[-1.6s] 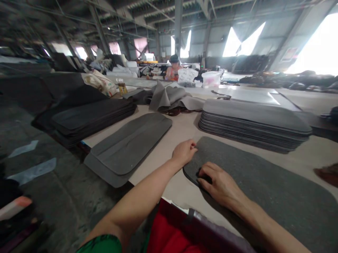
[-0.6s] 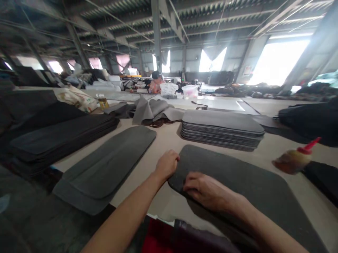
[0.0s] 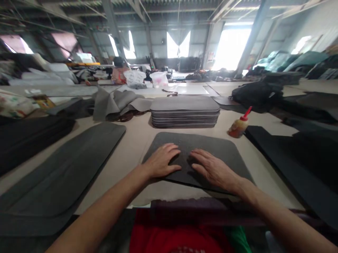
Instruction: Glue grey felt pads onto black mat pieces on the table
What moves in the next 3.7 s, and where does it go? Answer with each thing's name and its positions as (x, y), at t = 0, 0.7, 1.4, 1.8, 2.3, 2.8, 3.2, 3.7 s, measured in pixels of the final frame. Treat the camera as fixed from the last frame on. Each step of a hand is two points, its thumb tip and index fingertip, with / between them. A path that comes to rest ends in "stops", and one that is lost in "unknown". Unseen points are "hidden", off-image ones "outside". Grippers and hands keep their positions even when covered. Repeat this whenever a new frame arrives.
left hand: (179, 166)/(180, 153) (165, 159)/(163, 147) (186, 175)/(187, 158) (164, 162)/(162, 148) (183, 204)/(190, 178) (189, 212)/(197, 180) (176, 146)/(175, 137) (172, 146)/(168, 137)
right hand: (195, 165)/(191, 157) (237, 173)/(235, 161) (196, 173)/(200, 157) (227, 178)/(233, 162) (204, 205)/(198, 179) (201, 203)/(192, 179) (186, 148)/(186, 139) (220, 146)/(226, 139)

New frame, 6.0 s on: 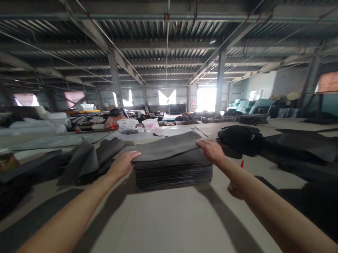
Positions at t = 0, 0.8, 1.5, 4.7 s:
grey felt pad with black backing: (168, 147) (170, 153) stops
left hand: (128, 162)/(139, 153) (135, 165)/(141, 159) (181, 179)/(180, 163) unknown
right hand: (203, 146)/(197, 143) (202, 160)/(199, 158) (197, 210)/(189, 206) outside

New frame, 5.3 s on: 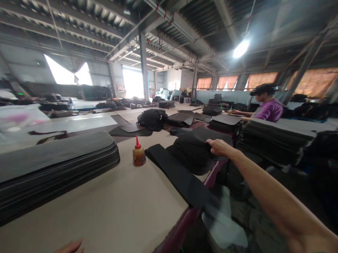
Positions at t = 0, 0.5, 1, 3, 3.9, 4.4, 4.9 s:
black rounded mat piece: (200, 142) (196, 151) outside outside outside stops
glue bottle with red nozzle: (138, 155) (138, 155) (138, 155) (138, 155) (138, 155) (138, 157) (77, 208)
right hand: (214, 149)/(207, 144) (205, 151)/(202, 148) outside (141, 240)/(138, 239) (141, 169)/(144, 159) (133, 164)/(142, 157) (80, 227)/(94, 198)

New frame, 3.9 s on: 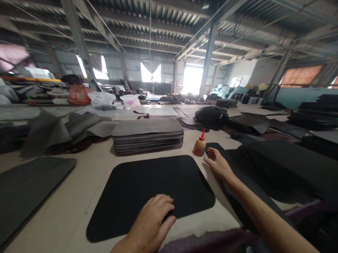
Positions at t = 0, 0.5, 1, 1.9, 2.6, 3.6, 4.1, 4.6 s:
glue bottle with red nozzle: (200, 146) (199, 146) (170, 162) (127, 196) (118, 208) (110, 193) (112, 191) (114, 188)
left hand: (172, 218)/(175, 211) (171, 215)/(173, 215) (176, 219)/(175, 208) (175, 217)/(178, 201) (174, 215)/(175, 202) (179, 219)/(175, 189) (179, 219)/(175, 193) (177, 217)/(175, 190)
right hand: (205, 157)/(207, 150) (194, 151)/(201, 148) (169, 174)/(174, 161) (134, 200)/(140, 183) (129, 204)/(130, 197) (120, 188)/(120, 188) (121, 186)/(123, 184) (123, 184)/(124, 182)

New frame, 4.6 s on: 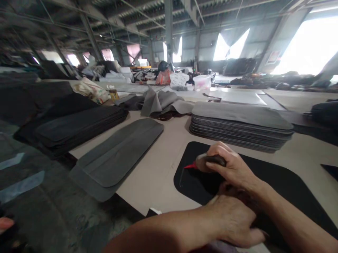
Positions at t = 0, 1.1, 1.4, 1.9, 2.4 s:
glue bottle with red nozzle: (207, 162) (263, 154) (313, 172) outside outside
left hand: (273, 238)/(268, 202) (269, 238)/(261, 212) (267, 235)/(261, 212) (265, 232)/(261, 211) (248, 211)/(251, 200)
right hand: (209, 161)/(212, 161) (264, 152)/(267, 150) (313, 168)/(319, 167) outside outside

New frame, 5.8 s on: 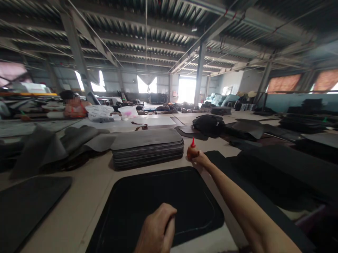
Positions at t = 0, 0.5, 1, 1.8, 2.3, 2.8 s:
long black fabric strip: (243, 193) (242, 193) (242, 191) outside outside outside
left hand: (171, 218)/(178, 216) (173, 220)/(179, 222) (174, 220)/(179, 223) (197, 224)/(195, 213) (194, 244)/(195, 252) (113, 238)/(110, 235)
right hand: (193, 155)/(195, 154) (212, 161)/(217, 162) (219, 158)/(221, 160) outside outside outside

